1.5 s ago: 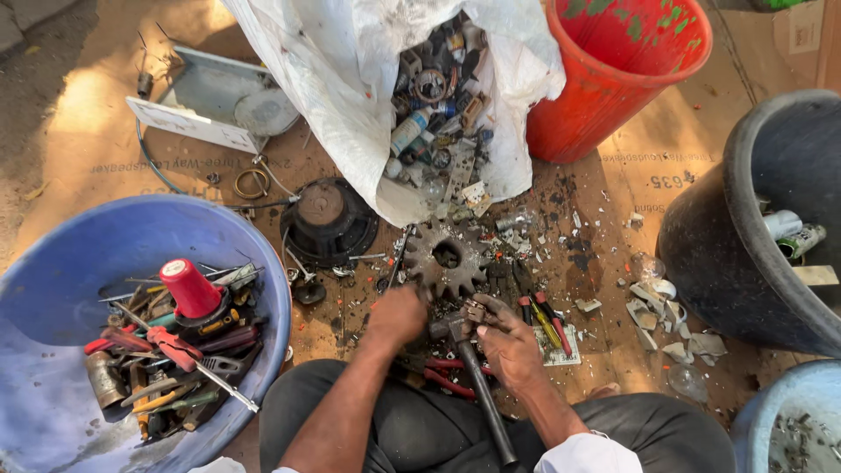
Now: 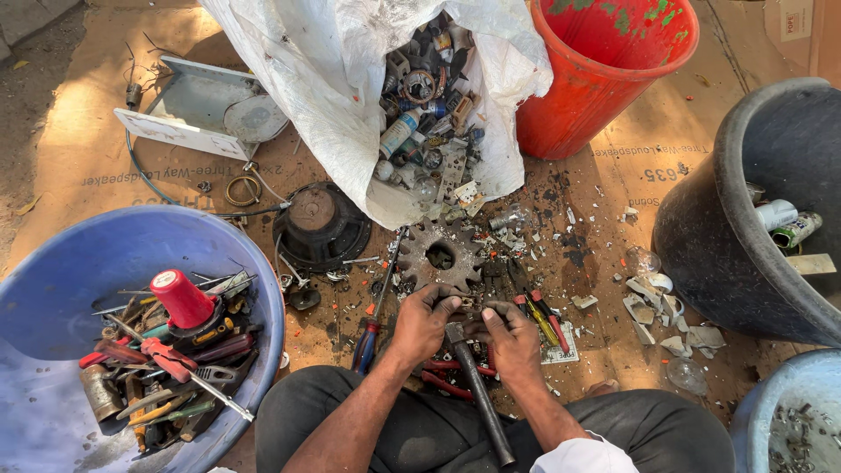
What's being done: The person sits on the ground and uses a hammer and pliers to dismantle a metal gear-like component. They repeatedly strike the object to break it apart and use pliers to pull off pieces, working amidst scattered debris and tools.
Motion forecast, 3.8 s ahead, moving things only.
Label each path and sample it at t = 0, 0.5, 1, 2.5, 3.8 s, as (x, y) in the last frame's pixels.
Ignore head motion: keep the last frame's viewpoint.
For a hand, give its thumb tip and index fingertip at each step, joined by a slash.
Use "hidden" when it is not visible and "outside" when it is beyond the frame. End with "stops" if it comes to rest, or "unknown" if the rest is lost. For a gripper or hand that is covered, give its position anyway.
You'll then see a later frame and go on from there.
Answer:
small metal component: (468, 310) (470, 309) (470, 314) hidden (433, 275)
left hand: (459, 301)/(461, 295) (459, 302)/(461, 295) (463, 313)/(463, 295) (391, 251)/(387, 254) (422, 282)/(425, 269)
right hand: (488, 311)/(480, 307) (490, 311)/(482, 304) (486, 313)/(481, 304) (451, 266)/(441, 262) (468, 361)/(479, 338)

